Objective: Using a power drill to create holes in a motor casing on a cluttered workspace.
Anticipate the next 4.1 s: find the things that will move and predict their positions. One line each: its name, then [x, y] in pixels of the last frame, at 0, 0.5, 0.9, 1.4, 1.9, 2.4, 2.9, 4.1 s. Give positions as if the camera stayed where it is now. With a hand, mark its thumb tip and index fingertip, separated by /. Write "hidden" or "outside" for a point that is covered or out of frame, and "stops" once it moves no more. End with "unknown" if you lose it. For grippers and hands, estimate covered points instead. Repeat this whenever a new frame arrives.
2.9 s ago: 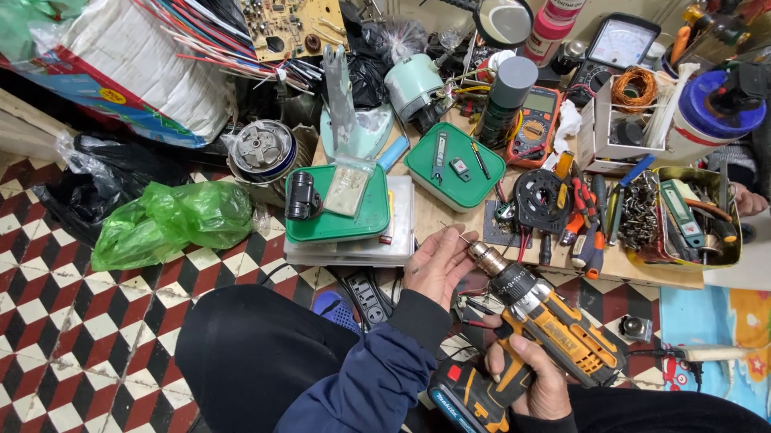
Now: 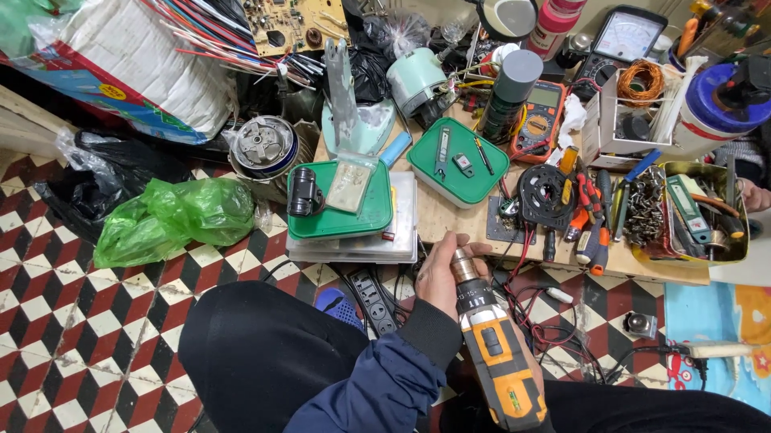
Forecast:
orange and black cordless drill: [496, 349] [495, 356] [482, 370] [487, 380] [557, 364] [640, 307] [620, 350] [573, 325]
round metal motor with shaft: hidden hidden [435, 276] [435, 276] [435, 276] [435, 279] [446, 285] [455, 282]
left hand: [448, 236]/[462, 240] [475, 240]/[491, 241] [495, 278]/[478, 299] [500, 285]/[489, 306] [524, 248]/[529, 258] [453, 280]/[413, 275] [464, 301]/[432, 275] [483, 291]/[430, 266]

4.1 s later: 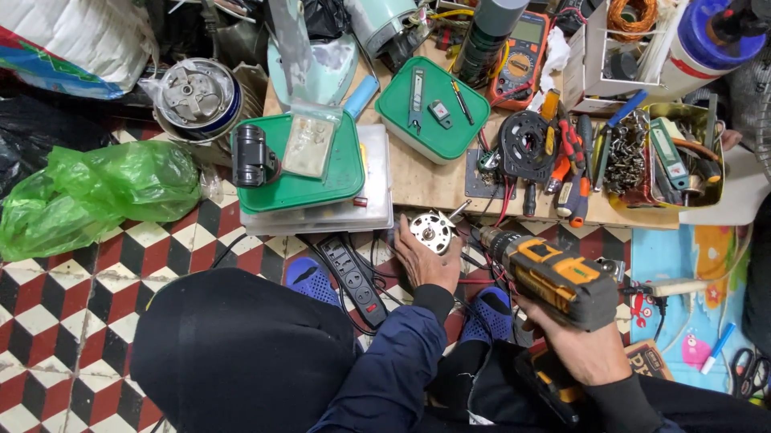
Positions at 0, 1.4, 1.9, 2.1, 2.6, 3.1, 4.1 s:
orange and black cordless drill: [554, 277] [537, 245] [531, 246] [530, 245] [530, 246] [530, 247] [527, 254]
left hand: [458, 241]/[402, 218] [472, 258]/[430, 221] [472, 255]/[431, 218] [472, 254]/[431, 218] [468, 259]/[432, 217] stops
right hand: [524, 305]/[527, 279] [523, 284]/[516, 257] [512, 280]/[508, 270] [513, 279]/[507, 274] [513, 280]/[511, 288] [513, 281]/[510, 288] [527, 292]/[523, 263]

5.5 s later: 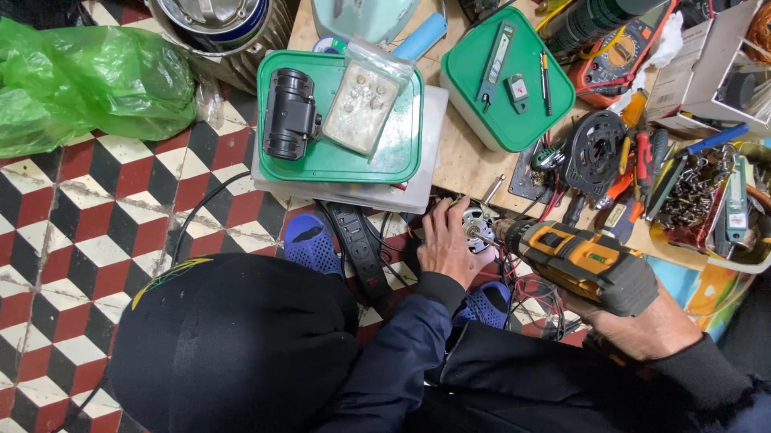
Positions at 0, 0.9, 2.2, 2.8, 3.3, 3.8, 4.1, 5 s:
right hand: [568, 304]/[557, 270] [567, 302]/[558, 266] [566, 298]/[555, 262] [566, 300]/[555, 262] [565, 299]/[556, 264] [565, 299]/[554, 262] [564, 296]/[550, 260] [564, 297]/[550, 255]

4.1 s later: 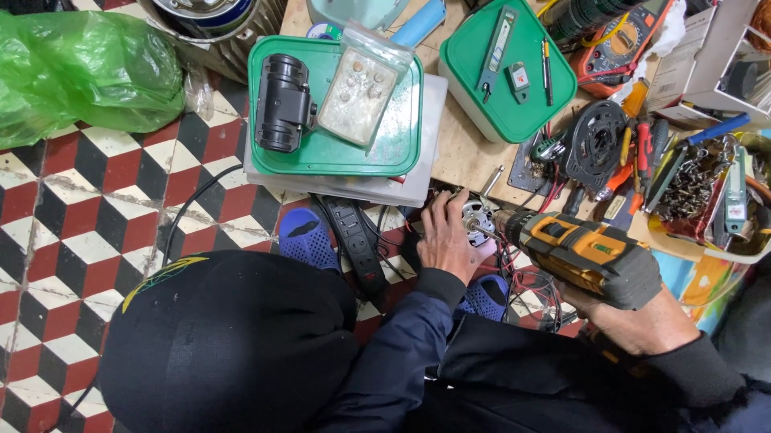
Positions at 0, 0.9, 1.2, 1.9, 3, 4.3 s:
orange and black cordless drill: [584, 255] [581, 256] [579, 263] [594, 283] [575, 276] [578, 252]
right hand: [564, 293]/[551, 256] [565, 293]/[551, 252] [559, 302]/[553, 263] [563, 312]/[556, 284] [549, 309]/[551, 272] [565, 291]/[552, 248]

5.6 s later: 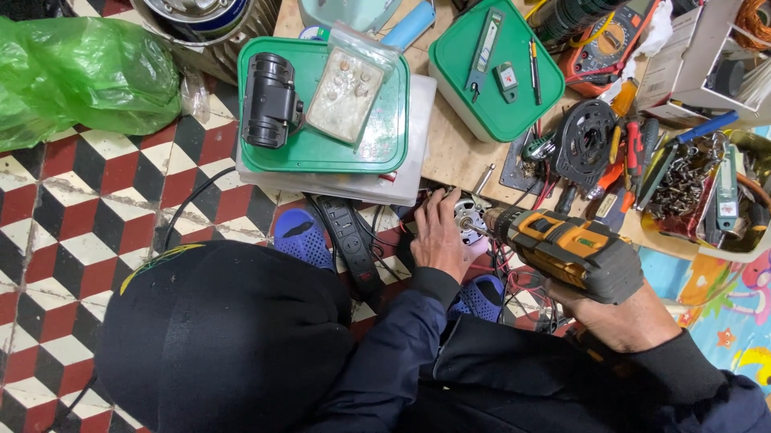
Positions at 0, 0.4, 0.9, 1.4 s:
orange and black cordless drill: [567, 250] [565, 250] [622, 270] [687, 308]
left hand: [479, 247]/[456, 190] [482, 244]/[455, 191] [479, 241]/[454, 189] [484, 232]/[455, 185]
right hand: [554, 290]/[543, 250] [551, 291]/[540, 247] [577, 301]/[571, 298] [650, 335]/[600, 304]

